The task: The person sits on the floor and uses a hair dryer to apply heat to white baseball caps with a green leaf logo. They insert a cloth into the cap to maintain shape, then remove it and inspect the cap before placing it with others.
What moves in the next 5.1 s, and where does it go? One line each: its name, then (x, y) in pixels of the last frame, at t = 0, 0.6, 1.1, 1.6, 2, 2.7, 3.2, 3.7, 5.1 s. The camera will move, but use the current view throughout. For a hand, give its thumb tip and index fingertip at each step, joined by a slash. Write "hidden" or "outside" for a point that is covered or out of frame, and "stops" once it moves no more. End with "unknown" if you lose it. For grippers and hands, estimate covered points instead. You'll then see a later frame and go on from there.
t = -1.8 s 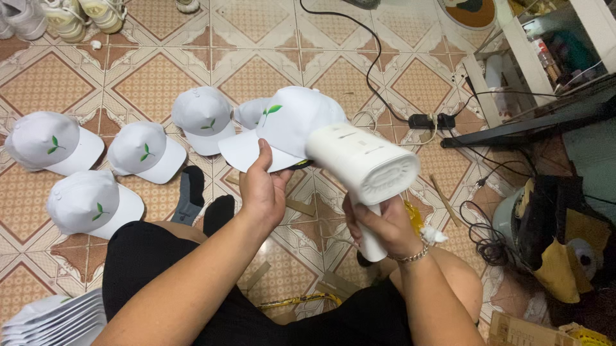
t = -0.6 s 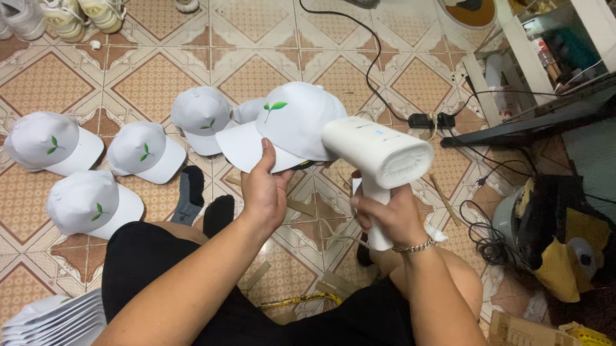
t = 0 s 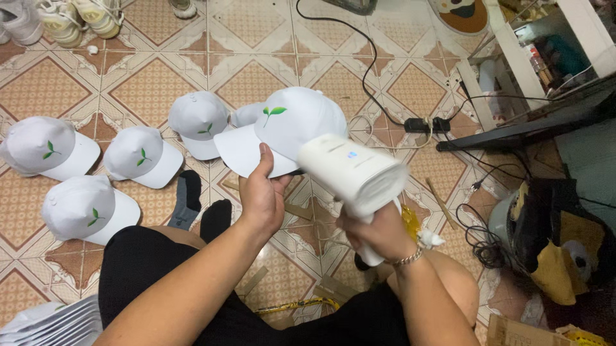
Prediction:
white handheld steamer dryer: (356, 183) (364, 174) (397, 167) (410, 157) (410, 158) (413, 158) (402, 163) (394, 171) (393, 177)
left hand: (263, 145)/(268, 135) (254, 144)/(262, 135) (247, 143)/(254, 131) (250, 143)/(256, 130) (250, 144)/(255, 133) (245, 143)/(255, 132) (247, 144)/(254, 133) (246, 143)/(254, 131) (239, 144)/(250, 130)
right hand: (344, 221)/(350, 184) (347, 215)/(349, 190) (373, 205)/(373, 179) (391, 198)/(386, 178) (390, 202)/(384, 179) (394, 202)/(391, 179) (383, 206)/(381, 184) (390, 216)/(381, 187) (400, 223)/(388, 190)

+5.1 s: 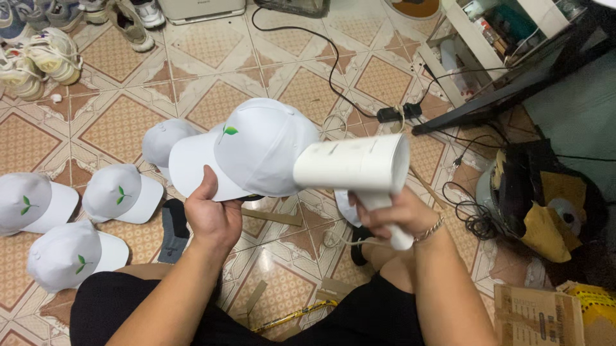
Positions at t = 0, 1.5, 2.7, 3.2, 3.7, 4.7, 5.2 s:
white baseball cap with green leaf logo: (250, 151) (296, 163) (257, 147) (272, 151) (275, 147) (295, 153) (283, 169)
white handheld steamer dryer: (358, 171) (384, 126) (338, 160) (323, 165) (342, 151) (390, 134) (359, 146)
brown patterned cloth: hidden hidden hidden (243, 140) (246, 138) (242, 123) (229, 131)
left hand: (203, 166)/(214, 150) (299, 234)/(306, 209) (266, 181)/(251, 150) (284, 200)/(272, 157) (283, 203)/(263, 161) (290, 210)/(277, 162) (267, 181)/(274, 166)
right hand: (371, 214)/(356, 184) (366, 153)/(356, 138) (322, 196)/(328, 185) (319, 200)/(322, 187) (324, 191)/(330, 181) (367, 166)/(370, 161) (337, 177)/(333, 163)

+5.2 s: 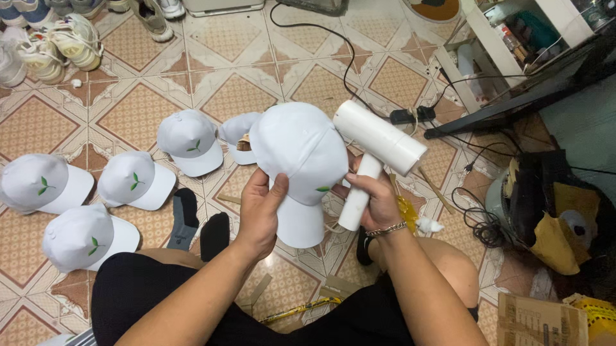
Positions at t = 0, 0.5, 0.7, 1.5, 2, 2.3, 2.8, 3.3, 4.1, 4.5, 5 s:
white baseball cap with green leaf logo: (299, 165) (288, 148) (280, 139) (284, 145) (289, 143) (303, 144) (305, 157) (306, 158) (305, 162) stops
white handheld steamer dryer: (376, 147) (398, 148) (358, 177) (359, 176) (382, 160) (386, 160) (376, 172) (377, 169) (374, 172) (375, 173) (367, 180)
brown patterned cloth: (249, 125) (235, 132) (237, 127) (242, 127) (245, 125) (267, 129) (278, 142) (279, 142) (280, 146) stops
green striped plush toy: hidden hidden (262, 85) (271, 86) (277, 86) (277, 108) (283, 122) (281, 123) (282, 127) stops
left hand: (284, 176)/(291, 163) (273, 168)/(284, 163) (273, 164)/(283, 165) (276, 167)/(284, 168) (275, 170)/(285, 164) (287, 181)/(297, 173) (293, 191)/(302, 180) (293, 193)/(303, 182) (293, 193)/(301, 187) stops
right hand: (352, 177)/(348, 163) (373, 171)/(370, 171) (349, 211)/(351, 195) (352, 212)/(354, 197) (365, 194)/(368, 187) (366, 199)/(369, 189) (367, 205)/(369, 192) (366, 203)/(370, 194) (368, 208)/(370, 196) (370, 211)/(370, 197) (366, 216)/(366, 200)

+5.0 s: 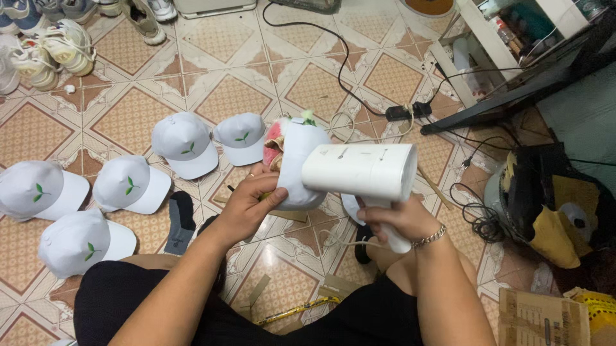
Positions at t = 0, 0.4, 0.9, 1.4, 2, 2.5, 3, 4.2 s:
white baseball cap with green leaf logo: (298, 163) (312, 175) (314, 185) (293, 168) (282, 158) (284, 161) (287, 157) (241, 152)
white handheld steamer dryer: (363, 177) (430, 135) (392, 139) (403, 134) (346, 165) (343, 165) (356, 154) (371, 153)
brown patterned cloth: (274, 148) (265, 146) (254, 144) (244, 141) (253, 150) (259, 151) (260, 152) hidden
green striped plush toy: (276, 130) (328, 112) (336, 122) (293, 106) (255, 125) (257, 128) (258, 128) hidden
left hand: (287, 192)/(297, 186) (276, 183)/(294, 177) (268, 168)/(287, 165) (248, 156)/(266, 160) (268, 165)/(279, 173) (274, 169)/(281, 179) (275, 171)/(285, 175) (200, 151)/(217, 145)
right hand: (363, 213)/(363, 197) (401, 156)/(404, 150) (376, 158)/(371, 158) (376, 158)/(377, 153) (339, 198)/(342, 179) (338, 196)/(340, 186) (344, 189)/(348, 183) (360, 167)/(363, 172)

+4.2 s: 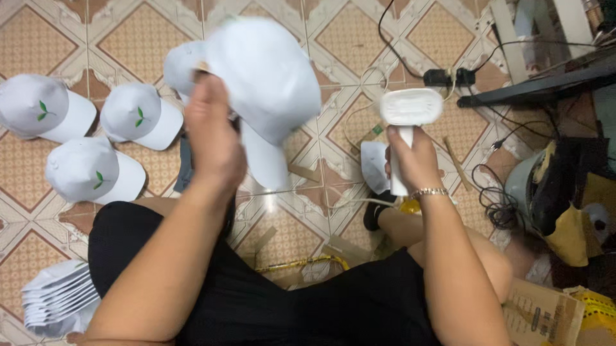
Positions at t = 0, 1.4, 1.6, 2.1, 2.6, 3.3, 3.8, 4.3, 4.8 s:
white baseball cap with green leaf logo: (263, 91) (204, 84) (215, 85) (293, 156) (383, 272) (419, 244) (373, 203) (377, 190) (396, 179)
white handheld steamer dryer: (409, 117) (325, 136) stops
yellow cloth with black trim: hidden hidden hidden (305, 217) (373, 278) outside (360, 288) (346, 248) (293, 337)
brown patterned cloth: hidden hidden hidden hidden (314, 301) outside (337, 226) (321, 193) (301, 221)
green striped plush toy: hidden hidden hidden hidden hidden (405, 253) (372, 220) (358, 206) (297, 236)
brown cardboard strip: (265, 238) hidden (290, 172) hidden hidden hidden outside outside outside
left hand: (215, 81)/(236, 78) (146, 75)/(170, 66) (143, 81)/(165, 70) (214, 153)/(245, 145) (353, 299)/(362, 269) outside (333, 311)/(332, 252) (343, 221)/(350, 208) (291, 247)/(272, 205)
right hand: (392, 132)/(392, 137) (281, 222)/(275, 210) (298, 202)/(291, 188) (352, 209)/(356, 196) (435, 295)/(438, 286) (455, 233)/(454, 221) (393, 194)/(396, 187) (393, 188)/(396, 186) (433, 172)/(442, 170)

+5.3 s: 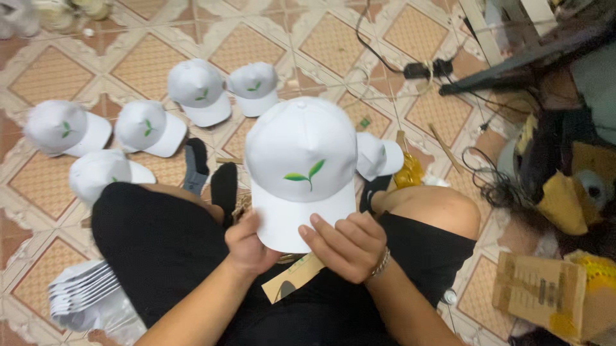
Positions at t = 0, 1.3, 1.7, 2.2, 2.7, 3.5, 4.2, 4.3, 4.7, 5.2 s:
white baseball cap with green leaf logo: (301, 171) (299, 209) (340, 203) (300, 225) (313, 237) (320, 239) (312, 241) (312, 241) (309, 240) (302, 239)
brown cardboard strip: (294, 277) (386, 210) (441, 234) (402, 249) (316, 214) (317, 234) (303, 248) (305, 249) (282, 244) (272, 244)
left hand: (257, 209)/(291, 187) (242, 244)/(281, 203) (268, 249)/(258, 221) (251, 250)/(249, 224) (263, 264)/(264, 238) (300, 260)/(300, 248) (284, 239)/(272, 227) (277, 247)/(275, 234) (272, 254)/(272, 250) (265, 269)/(264, 268)
right hand: (316, 236)/(309, 225) (364, 206)/(325, 189) (391, 209)/(369, 192) (399, 251)/(376, 237) (330, 223)/(326, 215) (318, 233)/(311, 226) (320, 254)/(309, 241) (316, 253)/(310, 242) (293, 244)/(288, 238) (283, 245)/(279, 240)

